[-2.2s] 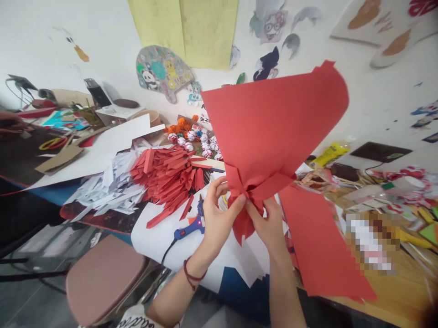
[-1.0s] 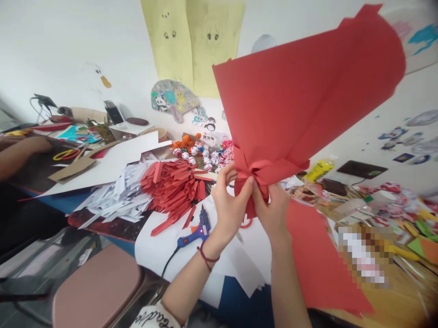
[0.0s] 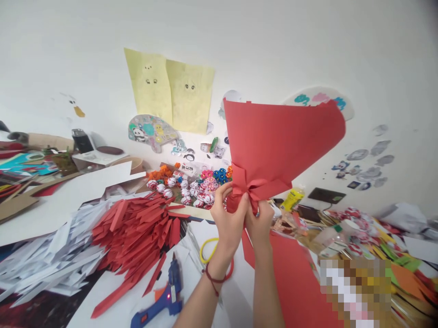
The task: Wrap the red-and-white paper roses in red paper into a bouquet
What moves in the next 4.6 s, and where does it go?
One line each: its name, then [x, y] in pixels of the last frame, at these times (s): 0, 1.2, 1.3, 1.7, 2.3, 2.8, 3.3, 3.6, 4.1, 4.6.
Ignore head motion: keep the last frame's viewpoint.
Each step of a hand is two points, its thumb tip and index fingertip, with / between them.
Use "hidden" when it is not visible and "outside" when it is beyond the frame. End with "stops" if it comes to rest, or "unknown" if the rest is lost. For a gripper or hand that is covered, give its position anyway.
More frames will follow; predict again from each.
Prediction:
paper rose bouquet in red wrapping: [270, 153] [294, 149] [296, 150] [295, 148] [292, 149] [283, 150] [276, 150] [277, 152] [280, 153] [277, 154]
left hand: [244, 194]/[232, 184] [250, 197]/[234, 183] [250, 197]/[235, 182] [249, 198]/[237, 184] [247, 196]/[237, 183] [245, 194]/[236, 182] [242, 194]/[233, 183] [243, 195]/[234, 185] [257, 203]/[243, 192] [247, 201]/[241, 202]
right hand: [247, 197]/[244, 195] [248, 198]/[245, 200] [249, 198]/[245, 201] [249, 199]/[247, 197] [250, 197]/[248, 199] [247, 195]/[247, 202] [246, 196]/[246, 197] [247, 198]/[247, 197] [244, 197]/[246, 204] [242, 196]/[243, 201]

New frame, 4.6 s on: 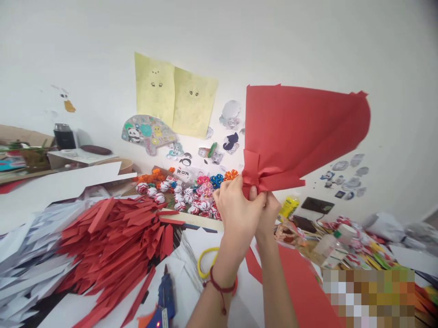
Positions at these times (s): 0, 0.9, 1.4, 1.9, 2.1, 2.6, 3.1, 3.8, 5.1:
paper rose bouquet in red wrapping: [289, 141] [289, 145] [287, 145] [292, 143] [290, 141] [292, 137] [294, 135] [302, 123] [266, 170]
left hand: [259, 191]/[252, 192] [257, 193]/[254, 194] [257, 193]/[254, 195] [259, 192]/[256, 194] [259, 192]/[255, 194] [262, 191]/[257, 192] [263, 191]/[258, 192] [267, 188]/[261, 186] [246, 194]/[250, 196]
right hand: [252, 188]/[251, 196] [254, 188]/[251, 193] [253, 189]/[252, 196] [257, 190]/[255, 199] [255, 189]/[254, 198] [256, 188]/[258, 201] [257, 187]/[260, 201] [289, 195]/[278, 177] [256, 210]/[253, 193]

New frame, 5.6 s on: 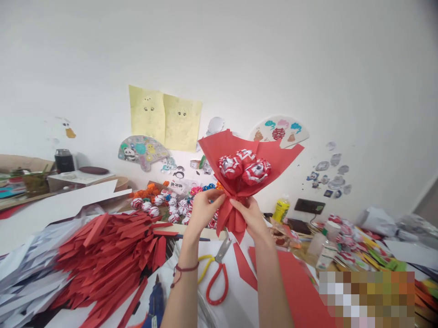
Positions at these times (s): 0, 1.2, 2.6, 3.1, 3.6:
paper rose bouquet in red wrapping: [243, 175] [221, 211] [332, 262] [388, 293] [422, 310]
left hand: [226, 195]/[227, 195] [214, 238]/[212, 230] outside unknown
right hand: [231, 199]/[233, 190] [220, 237]/[220, 228] [270, 277]/[270, 259] [300, 274]/[300, 257] [326, 262]/[331, 250]

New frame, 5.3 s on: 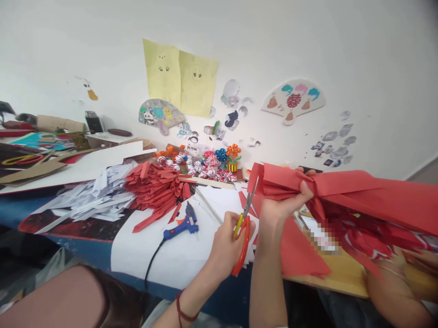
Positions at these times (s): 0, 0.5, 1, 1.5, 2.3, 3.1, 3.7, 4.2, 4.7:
paper rose bouquet in red wrapping: [346, 205] [347, 208] [345, 208] [342, 207] [339, 208] [330, 207] [327, 207] [327, 208] [327, 194]
red and yellow handled scissors: hidden hidden [245, 222] [243, 220] [241, 220] [239, 210] [238, 210] [238, 211] [229, 215]
right hand: [303, 182]/[313, 175] [304, 185]/[314, 177] [304, 185]/[312, 177] [301, 183]/[311, 177] [297, 184]/[309, 177] [290, 188]/[297, 182] [290, 188]/[297, 181] [290, 188]/[297, 182] [290, 182]/[294, 176]

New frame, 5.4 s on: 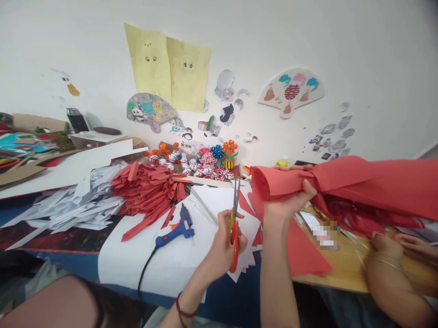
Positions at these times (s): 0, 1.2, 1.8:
paper rose bouquet in red wrapping: [346, 191] [340, 207] [340, 209]
red and yellow handled scissors: [234, 223] [245, 216] [246, 217]
left hand: [248, 230]/[239, 219] [250, 219]/[242, 220] [251, 223]/[243, 222]
right hand: [303, 181]/[309, 169] [299, 189]/[307, 179] [301, 190]/[309, 179]

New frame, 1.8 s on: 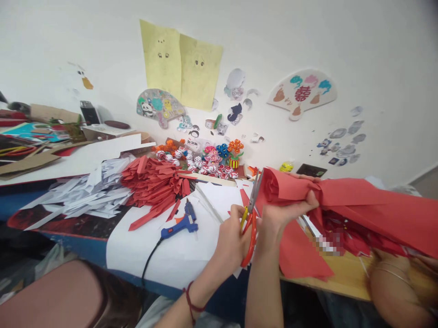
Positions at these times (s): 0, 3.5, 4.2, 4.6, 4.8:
paper rose bouquet in red wrapping: [349, 211] [248, 165] [268, 156] [273, 158] [274, 154]
red and yellow handled scissors: [250, 215] [223, 223] stops
left hand: [256, 221]/[248, 220] [225, 192]/[223, 185] [229, 187]/[225, 188] [233, 189]/[234, 187] [235, 190]/[235, 188]
right hand: [309, 191]/[318, 181] [237, 180]/[239, 179] [250, 171]/[250, 170] [254, 170]/[254, 168] [254, 168]/[254, 167]

